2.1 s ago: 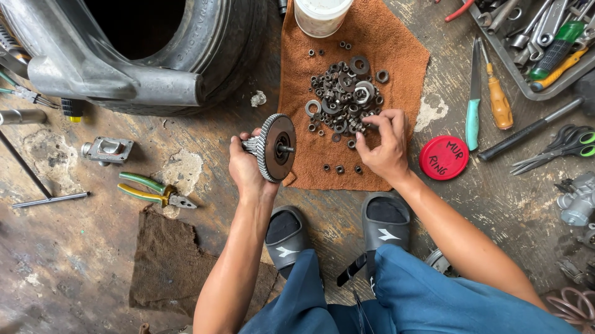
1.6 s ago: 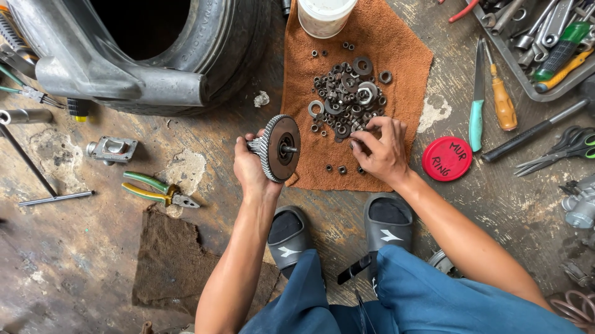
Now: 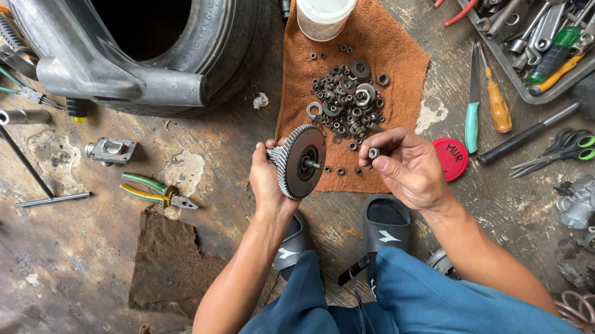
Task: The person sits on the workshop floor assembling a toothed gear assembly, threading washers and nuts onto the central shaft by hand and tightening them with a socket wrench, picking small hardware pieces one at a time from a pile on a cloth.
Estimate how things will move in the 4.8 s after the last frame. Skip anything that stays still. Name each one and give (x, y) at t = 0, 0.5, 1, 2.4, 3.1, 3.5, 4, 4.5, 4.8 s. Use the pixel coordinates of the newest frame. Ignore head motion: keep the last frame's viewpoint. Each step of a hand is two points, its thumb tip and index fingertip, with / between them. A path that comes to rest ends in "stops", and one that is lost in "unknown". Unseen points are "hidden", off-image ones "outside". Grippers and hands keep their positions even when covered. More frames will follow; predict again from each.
toothed gear assembly with shaft: (300, 161) (305, 166) (308, 168) (313, 168) stops
small steel nut: (374, 153) (355, 165) (338, 174) (342, 174) stops
left hand: (258, 144)/(268, 144) (258, 147)/(270, 147) (250, 153)/(270, 152) (253, 152)/(276, 152) (254, 151)/(277, 151) (254, 148)/(277, 150) stops
right hand: (376, 161)/(376, 143) (356, 172)/(357, 157) (339, 181)/(339, 168) (343, 181)/(345, 169) (340, 180)/(342, 167) (340, 178)/(341, 167) (337, 177)/(340, 169) (338, 178)/(339, 170) (336, 177)/(335, 167)

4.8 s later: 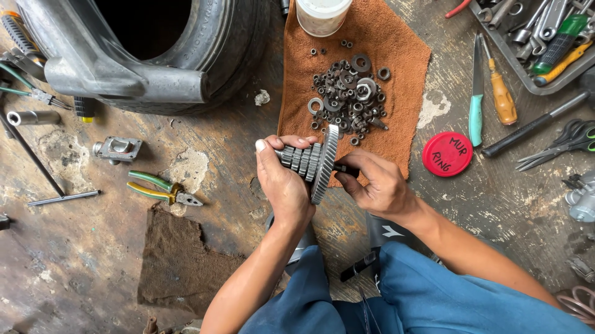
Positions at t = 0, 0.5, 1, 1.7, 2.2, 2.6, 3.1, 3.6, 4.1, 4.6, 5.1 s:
toothed gear assembly with shaft: (315, 162) (309, 164) (315, 165) (318, 168) (324, 173) (327, 174) (334, 162) (327, 167) (334, 167) (324, 168) (321, 171)
small steel nut: (343, 168) (332, 168) (341, 171) (345, 175) (351, 176) (351, 183) (361, 171) (352, 176) (359, 174) (345, 175) (342, 176)
left hand: (257, 144)/(278, 146) (262, 146)/(279, 148) (265, 144)/(282, 148) (270, 140)/(285, 145) (291, 149)/(307, 155) (296, 142)/(313, 151) (266, 141)/(297, 143) (270, 138)/(288, 147) (273, 139)/(295, 147) (273, 142)/(291, 150) (273, 144)/(290, 154)
right hand: (336, 174)/(335, 164) (337, 169)/(340, 184) (338, 176)/(336, 173) (344, 189)/(345, 174) (344, 185)/(352, 173) (345, 187)/(358, 179) (355, 177)/(358, 166) (348, 185)/(348, 176) (355, 185)/(348, 177) (343, 176)/(342, 171) (338, 180)/(337, 173)

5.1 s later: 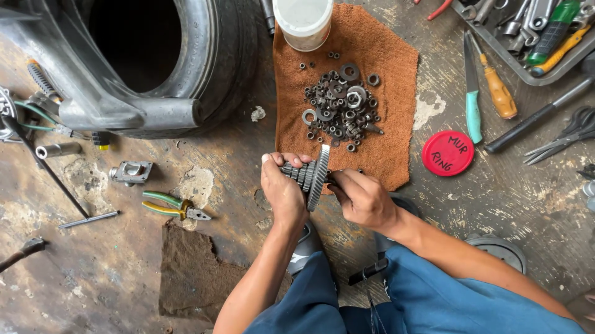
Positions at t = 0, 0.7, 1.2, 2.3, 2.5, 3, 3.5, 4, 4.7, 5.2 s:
toothed gear assembly with shaft: (311, 177) (309, 178) (306, 177) (332, 177) (332, 177) (323, 174) (323, 166) (373, 132) (407, 104) (402, 117)
small steel nut: (332, 181) (327, 182) (327, 181) (345, 185) (344, 187) (339, 181) (343, 172) (386, 138) (416, 111) (411, 124)
small silver combination wrench: hidden hidden hidden hidden hidden hidden hidden hidden (548, 27) (549, 45)
left hand: (264, 156)/(280, 163) (265, 156)/(279, 164) (261, 159)/(275, 164) (296, 162)/(318, 162) (294, 160)/(318, 160) (288, 153)/(318, 152) (289, 141)/(326, 141) (343, 98)/(362, 97) (386, 62)/(396, 78) (381, 75)/(395, 90)
right hand: (328, 184)/(327, 178) (331, 185)/(331, 203) (322, 190)/(323, 189) (337, 192)/(350, 188) (335, 194)/(350, 190) (330, 187)/(340, 181) (348, 179)/(346, 168) (472, 101)/(469, 94) (542, 13)/(537, 5) outside

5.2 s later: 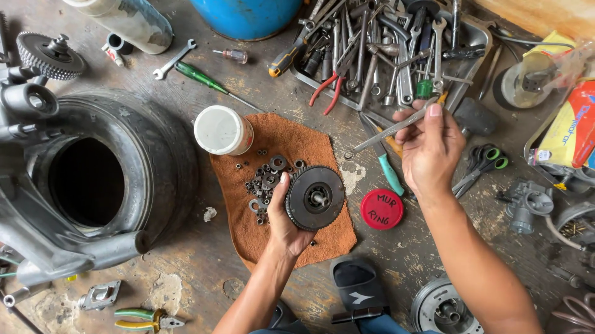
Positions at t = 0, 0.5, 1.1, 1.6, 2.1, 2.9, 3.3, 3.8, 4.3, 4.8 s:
toothed gear assembly with shaft: (314, 198) (314, 203) (313, 203) (303, 199) (298, 200) (295, 202) (296, 199) (295, 198) (290, 195) (286, 193)
small steel nut: (324, 201) (321, 211) (320, 211) (310, 203) (307, 204) (315, 205) (315, 201) (314, 203) (311, 199) (311, 194)
small silver combination wrench: (393, 129) (351, 177) (349, 176) (363, 156) (353, 167) (353, 161) stops
Y-shaped socket wrench: hidden hidden hidden hidden hidden hidden hidden hidden (403, 104) (372, 187)
left hand: (281, 175)/(307, 173) (277, 184)/(307, 178) (277, 184)/(308, 178) (277, 179)/(301, 179) (271, 182)/(292, 180) (262, 190)/(274, 187) (264, 189)/(276, 185) (259, 187)/(274, 182) (253, 181)/(268, 179) (243, 180)/(260, 177)
right hand: (439, 109)/(420, 104) (386, 146)/(368, 144) (381, 146)/(364, 146) (380, 123)/(369, 126) (348, 145)/(354, 142) (314, 206)/(317, 207) (318, 199)/(318, 213) (384, 78)/(390, 55) (400, 101)/(401, 99) (368, 194)/(365, 186)

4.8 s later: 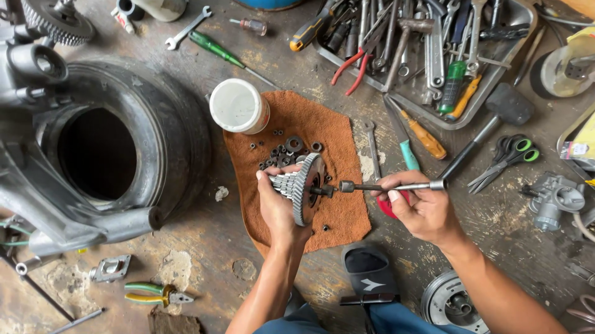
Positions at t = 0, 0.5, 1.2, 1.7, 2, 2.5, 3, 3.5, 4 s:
toothed gear assembly with shaft: (302, 188) (294, 197) (294, 206) (288, 201) (287, 202) (287, 205) (279, 207) (257, 213) (262, 230)
small steel nut: (328, 191) (321, 198) (321, 207) (320, 199) (318, 198) (318, 208) (309, 209) (288, 212) (287, 230)
Y-shaped socket wrench: (395, 187) (376, 210) (375, 221) (378, 212) (381, 212) (371, 223) (358, 222) (338, 215) (332, 239)
left hand: (257, 173)/(276, 171) (244, 187)/(264, 182) (243, 196)/(261, 193) (240, 193)/(259, 188) (235, 193)/(254, 188) (234, 196)/(256, 192) (224, 199)/(245, 195) (203, 210)/(225, 205) (217, 225)/(232, 222)
right hand: (390, 194)/(387, 186) (373, 215)/(364, 209) (374, 221)/(365, 216) (383, 208)/(374, 198) (389, 208)/(378, 196) (372, 221)/(368, 220) (359, 221)/(352, 221) (347, 214)/(337, 210) (337, 237)/(329, 225)

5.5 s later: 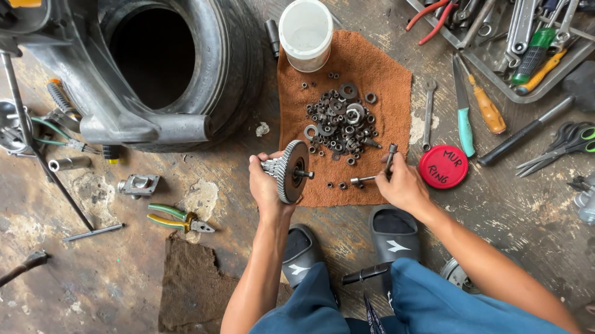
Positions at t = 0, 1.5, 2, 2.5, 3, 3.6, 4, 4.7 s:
toothed gear assembly with shaft: (289, 172) (286, 166) (299, 170) (299, 177) (287, 177) (268, 166) (268, 164) (274, 166)
small steel nut: (311, 174) (306, 170) (320, 174) (321, 184) (318, 182) (301, 191) stops
left hand: (250, 158)/(263, 159) (246, 150)/(259, 153) (260, 155)/(273, 157) (266, 161)/(277, 163) (253, 165)/(265, 166) (235, 159)/(244, 159) (234, 159)/(243, 158) (239, 159)/(249, 157)
right hand: (382, 174)/(384, 161) (327, 181)/(324, 182) (349, 164)/(345, 162) (321, 184)/(316, 183) (319, 183)/(316, 176) (299, 196)/(304, 188) (329, 145)/(327, 134) (319, 111)/(315, 98)

